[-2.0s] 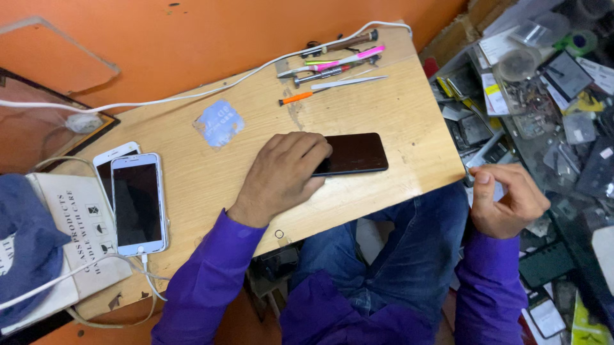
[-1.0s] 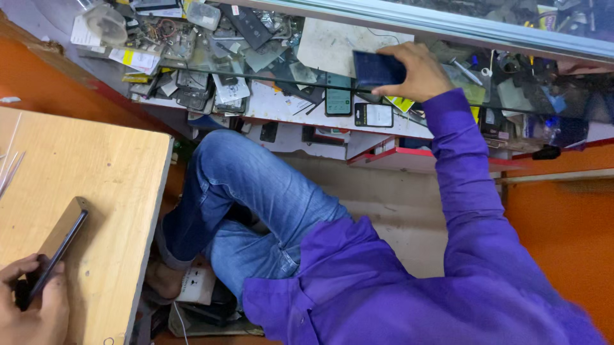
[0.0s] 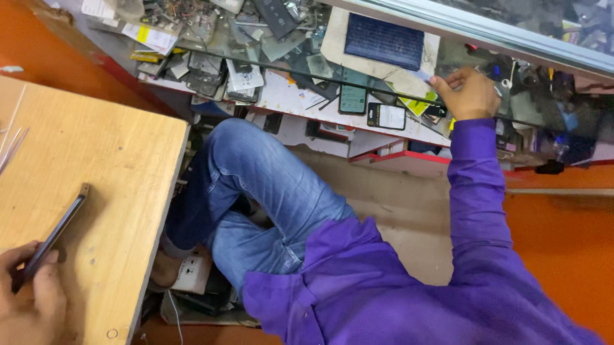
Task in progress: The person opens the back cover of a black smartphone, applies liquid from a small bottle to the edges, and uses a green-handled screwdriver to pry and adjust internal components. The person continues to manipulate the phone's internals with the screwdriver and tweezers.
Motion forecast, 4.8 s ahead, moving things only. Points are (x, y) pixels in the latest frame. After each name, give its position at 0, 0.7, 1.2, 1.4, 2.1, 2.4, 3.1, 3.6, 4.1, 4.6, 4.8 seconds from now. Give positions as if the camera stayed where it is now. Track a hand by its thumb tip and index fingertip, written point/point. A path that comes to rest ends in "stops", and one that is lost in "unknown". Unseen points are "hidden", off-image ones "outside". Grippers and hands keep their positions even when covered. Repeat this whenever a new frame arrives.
black smartphone: (53, 240) (42, 290) (37, 302) (38, 298) (36, 298) (33, 301) (37, 299) (36, 301) (32, 293) (33, 285) (36, 283)
thin metal razor blade: (448, 88) (172, 184) (122, 222) (101, 239) (11, 308) (12, 304) (11, 303) (10, 303) outside (12, 281) (13, 278)
left hand: (53, 265)/(39, 261) (55, 302)/(30, 303) (48, 317)/(25, 314) (51, 311)/(27, 310) (53, 307)/(22, 309) (52, 309)/(20, 312) (55, 306)/(22, 309) (51, 305)/(22, 309) (57, 291)/outside (58, 283)/outside (57, 284)/outside
right hand: (433, 80)/(448, 81) (173, 190)/(162, 180) (21, 297)/outside (27, 287)/(2, 300) (13, 298)/(5, 306) (16, 296)/(9, 297) (19, 292)/(2, 294) (20, 292)/outside (6, 292)/outside (15, 281)/(6, 277) (19, 277)/(6, 277)

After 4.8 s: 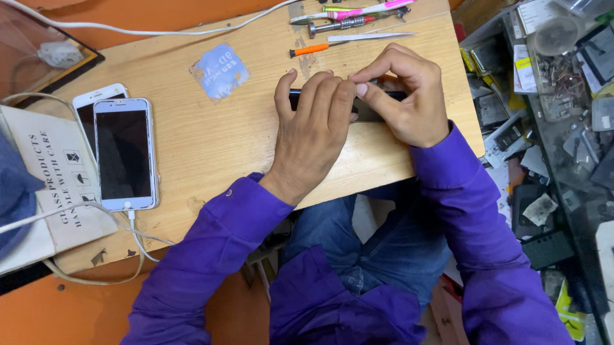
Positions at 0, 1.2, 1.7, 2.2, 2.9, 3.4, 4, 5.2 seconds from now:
black smartphone: (359, 102) (361, 99) (346, 85) (329, 108) (337, 98) (349, 95) stops
thin metal razor blade: (357, 83) (365, 78) (342, 65) (337, 92) (350, 85) (358, 81) stops
small squeeze bottle with green nozzle: hidden hidden hidden hidden (395, 87) (438, 61) (446, 62) (448, 65)
left hand: (352, 112)/(350, 82) (349, 115)/(348, 93) (349, 105)/(346, 87) (326, 117)/(324, 91) (321, 104)/(332, 81) (338, 103)/(340, 75) stops
right hand: (359, 87)/(358, 79) (591, 252)/(604, 255) outside unknown

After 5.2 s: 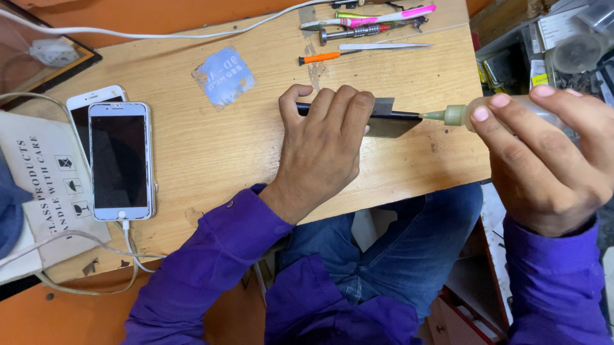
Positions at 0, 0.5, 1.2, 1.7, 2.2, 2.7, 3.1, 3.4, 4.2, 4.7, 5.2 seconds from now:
black smartphone: (372, 119) (371, 121) (374, 116) (371, 116) (371, 115) (371, 117) (371, 116) (372, 116) (327, 115) (330, 114) (341, 127)
thin metal razor blade: (383, 105) (382, 107) (385, 102) (379, 101) (398, 105) (408, 110) (418, 113) (421, 114) (400, 112) hidden hidden
small squeeze bottle with green nozzle: (494, 114) (505, 123) (457, 52) stops
left hand: (360, 124)/(368, 97) (356, 125)/(368, 103) (362, 119)/(370, 95) (361, 122)/(367, 94) (361, 122)/(366, 98) (362, 122)/(367, 102) (360, 120)/(365, 98) (368, 132)/(367, 96) (385, 153)/(386, 101) (386, 151)/(372, 112) (393, 157)/(343, 146)
right hand: (487, 117)/(474, 107) (502, 122)/(521, 111) (476, 78)/(520, 53) (391, 105)/(389, 87) (411, 107)/(410, 90) (416, 110)/(412, 95) (423, 118)/(426, 106) (420, 120)/(426, 111) (406, 118)/(408, 108) (399, 143)/(405, 131) (378, 150)/(374, 145)

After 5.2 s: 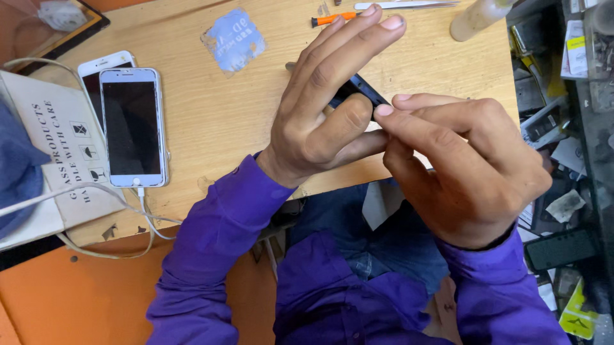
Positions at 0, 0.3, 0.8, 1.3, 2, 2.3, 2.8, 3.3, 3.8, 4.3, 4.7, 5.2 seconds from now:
black smartphone: (353, 91) (344, 77) (341, 59) (344, 51) (351, 23) (356, 23) (363, 31) (364, 33) (365, 34) (365, 36) (359, 37) (354, 39)
thin metal razor blade: hidden hidden hidden hidden hidden hidden (397, 40) (402, 37) (391, 42) (380, 57) (376, 57) (412, 57)
left hand: (410, 126)/(355, 113) (393, 112)/(360, 95) (380, 68)/(338, 76) (383, 62)/(355, 47) (375, 43)/(353, 36) (371, 54)/(352, 40) (369, 69)/(363, 41) (367, 72)/(365, 50) (366, 77)/(364, 53) (358, 85)/(356, 71) (359, 96)/(356, 69) (344, 93)/(347, 75)
right hand: (394, 116)/(390, 109) (408, 115)/(389, 105) (394, 90)/(377, 70) (392, 53)/(401, 22) (390, 35)/(410, 1) (388, 40)/(405, 13) (402, 43)/(419, 22) (404, 43)/(424, 22) (386, 50)/(400, 35) (381, 62)/(392, 47) (379, 61)/(384, 45) (415, 59)/(421, 47)

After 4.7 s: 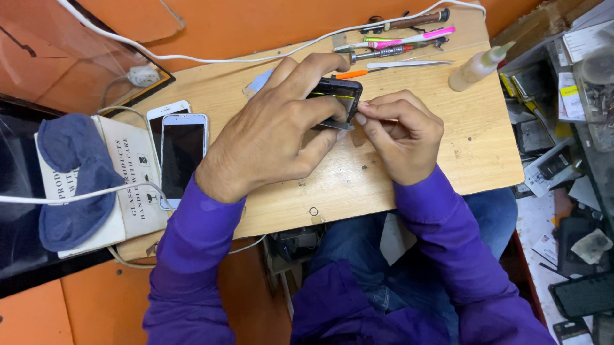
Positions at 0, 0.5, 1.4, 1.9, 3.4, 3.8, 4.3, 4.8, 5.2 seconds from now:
black smartphone: (336, 101) (336, 102) (337, 125) (335, 128) (333, 133) (334, 133) (334, 131) (334, 130) (329, 110)
thin metal razor blade: (356, 114) (391, 114) (399, 108) (399, 108) (399, 108) (399, 108) (399, 108) (393, 109) (393, 119)
small squeeze bottle with green nozzle: (475, 70) (475, 70) (429, 138) (419, 126) (408, 124) (406, 129) (456, 70) (442, 78) (442, 78)
left hand: (339, 138)/(337, 121) (332, 138)/(333, 125) (318, 148)/(329, 140) (316, 150)/(323, 141) (312, 157)/(312, 149) (310, 156)/(307, 150) (312, 155)/(309, 151) (318, 151)/(307, 141) (330, 138)/(308, 122)
right hand: (363, 117)/(363, 106) (397, 116)/(400, 107) (418, 143)/(433, 112) (423, 123)/(410, 111) (403, 132)/(391, 121) (406, 134)/(403, 116) (446, 82)/(474, 53) (391, 123)/(400, 118) (386, 127)/(397, 116)

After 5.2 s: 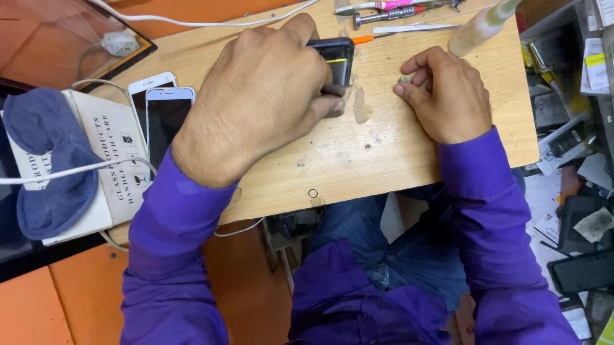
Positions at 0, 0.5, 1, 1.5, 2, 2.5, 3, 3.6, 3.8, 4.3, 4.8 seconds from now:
black smartphone: (333, 69) (322, 69) (341, 87) (368, 107) (366, 112) (358, 125) (359, 127) (357, 125) (357, 126) (360, 126) (360, 120)
thin metal razor blade: (407, 80) (394, 124) (377, 103) (391, 97) (394, 96) (411, 137) (382, 138) (374, 134) stops
left hand: (334, 105)/(307, 85) (333, 48)/(309, 56) (364, 145)/(335, 98) (358, 119)/(353, 106) (359, 130)/(359, 118) (331, 137)/(346, 128) (337, 136)/(351, 131) (336, 138)/(344, 134) (334, 139)/(344, 134) (335, 141)/(352, 130) (334, 144)/(352, 128)
right hand: (397, 89)/(411, 75) (371, 113)/(367, 99) (345, 136)/(360, 76) (366, 134)/(367, 74) (366, 140)/(372, 73) (401, 143)/(423, 124) (385, 141)/(390, 144) (374, 143)/(377, 146) (375, 141)/(378, 145) (372, 140)/(381, 145) (375, 141)/(385, 144)

